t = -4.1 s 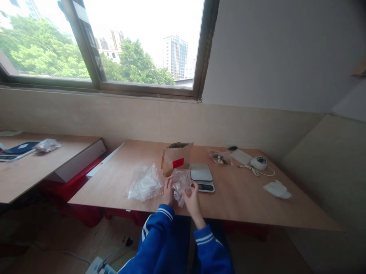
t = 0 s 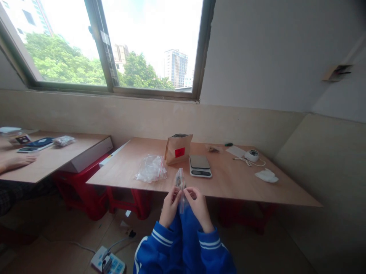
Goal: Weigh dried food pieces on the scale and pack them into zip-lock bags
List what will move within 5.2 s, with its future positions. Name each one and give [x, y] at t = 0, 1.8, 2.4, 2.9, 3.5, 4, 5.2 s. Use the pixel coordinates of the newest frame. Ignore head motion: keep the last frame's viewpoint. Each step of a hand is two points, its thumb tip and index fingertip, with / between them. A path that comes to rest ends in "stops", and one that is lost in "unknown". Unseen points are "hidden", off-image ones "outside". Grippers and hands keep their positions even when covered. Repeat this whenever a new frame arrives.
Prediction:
clear zip-lock bag: [180, 188] [187, 168] [182, 165] [185, 170] [184, 166] stops
dark dried food strip: hidden [184, 167] [180, 165] [187, 166] [194, 157] [182, 135] hidden
left hand: [183, 192]/[183, 195] [177, 166]/[182, 166] [176, 162]/[180, 160] [180, 164]/[185, 165] [178, 162]/[182, 161] stops
right hand: [185, 189]/[184, 192] [197, 160]/[197, 163] [183, 163]/[180, 158] [182, 168]/[182, 157] [189, 156]/[192, 156] [178, 135]/[178, 135] [181, 171]/[180, 165]

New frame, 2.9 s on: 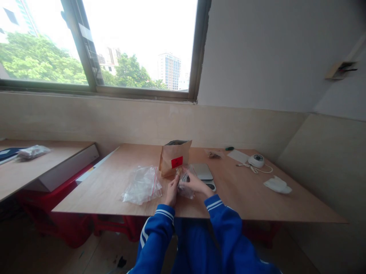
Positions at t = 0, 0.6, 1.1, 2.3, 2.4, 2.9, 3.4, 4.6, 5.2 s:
clear zip-lock bag: [185, 185] [182, 179] [181, 178] [180, 180] [180, 179] [181, 178] [180, 178] [184, 185] [182, 187]
dark dried food strip: [187, 179] [196, 170] [179, 141] hidden hidden hidden hidden hidden hidden
white dried food piece: hidden [180, 180] [179, 180] [178, 180] [179, 180] [188, 142] hidden hidden hidden
right hand: [180, 183]/[181, 168] [189, 169]/[193, 167] [174, 142]/[175, 142] [179, 186]/[178, 178] [179, 185]/[179, 178] [187, 143]/[187, 140] [180, 144]/[178, 146] [180, 179]/[179, 174] [181, 179]/[183, 178]

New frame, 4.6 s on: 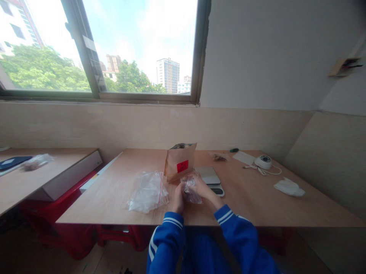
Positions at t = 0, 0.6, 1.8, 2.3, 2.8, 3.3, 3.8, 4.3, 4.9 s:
clear zip-lock bag: [192, 190] [189, 192] [186, 184] [189, 188] [189, 192] [191, 189] [192, 187] [191, 187] [195, 190]
small tan dried food piece: hidden hidden hidden hidden hidden [194, 184] [188, 142] hidden hidden
right hand: [187, 184]/[185, 179] [188, 184]/[190, 183] [191, 153]/[190, 151] [186, 185]/[189, 182] [183, 196]/[185, 194] [191, 185]/[191, 187] [190, 141]/[190, 139] [192, 150]/[188, 148] [201, 197]/[205, 188]

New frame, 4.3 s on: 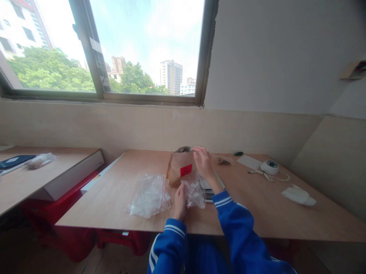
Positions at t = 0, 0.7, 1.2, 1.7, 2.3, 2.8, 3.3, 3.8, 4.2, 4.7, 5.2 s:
clear zip-lock bag: [194, 192] [199, 196] [196, 202] [156, 188] [150, 196] [150, 196] hidden hidden hidden hidden hidden
clear zip-lock bag: [223, 161] [223, 161] [223, 161] [223, 161] [223, 159] [226, 169] [232, 191] [218, 219] [200, 220] [198, 215] [201, 216]
left hand: [184, 184]/[188, 184] [189, 186]/[197, 186] [188, 180]/[189, 185] [149, 171]/[146, 173] [163, 192]/[162, 183] [162, 193]/[163, 184] [176, 191]/[178, 184] [210, 223]/[207, 224] [199, 208]/[196, 217] [202, 206]/[198, 213] [204, 205]/[201, 215]
right hand: [196, 154]/[192, 151] [206, 203]/[210, 194] [202, 211]/[201, 207] [223, 196]/[219, 195] [219, 165]/[218, 158] unknown

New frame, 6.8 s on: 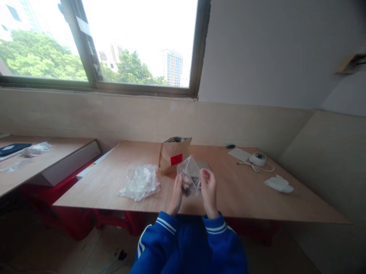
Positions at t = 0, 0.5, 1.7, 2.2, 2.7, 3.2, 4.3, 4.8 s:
clear zip-lock bag: [190, 177] [186, 177] hidden [181, 177] [180, 175] [179, 174] [181, 178] [182, 177]
brown dried mushroom piece: [188, 180] hidden [188, 169] [186, 139] hidden hidden hidden hidden
dark dried food strip: hidden hidden hidden [180, 184] [179, 183] [179, 182] [192, 161] [171, 144]
right hand: [204, 170]/[203, 170] [185, 177]/[182, 172] [192, 166]/[194, 164] [191, 140]/[195, 138] [180, 143]/[177, 143] [191, 144]/[186, 145] [193, 163]/[190, 158] [176, 142]/[172, 140]

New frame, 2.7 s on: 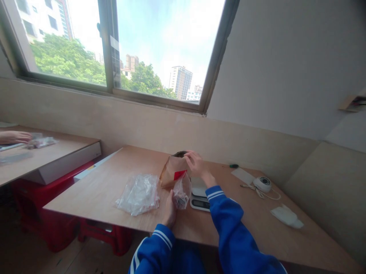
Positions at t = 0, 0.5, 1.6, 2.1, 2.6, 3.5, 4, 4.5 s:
clear zip-lock bag: [182, 192] [181, 191] [184, 195] [184, 194] [183, 193] [184, 192] [187, 192] [186, 203]
brown paper pouch with red label: [176, 170] [176, 170] [176, 170] [176, 170] [176, 172] [177, 173] [181, 175] [181, 175]
dark dried food strip: [180, 200] [181, 199] [199, 179] [178, 157] [182, 156] hidden hidden hidden
right hand: [187, 158]/[184, 157] [199, 161]/[193, 161] [199, 181]/[196, 175] [184, 157]/[180, 154] [186, 160]/[179, 157] [184, 162]/[180, 157] [188, 186]/[196, 181] [189, 199]/[187, 191]

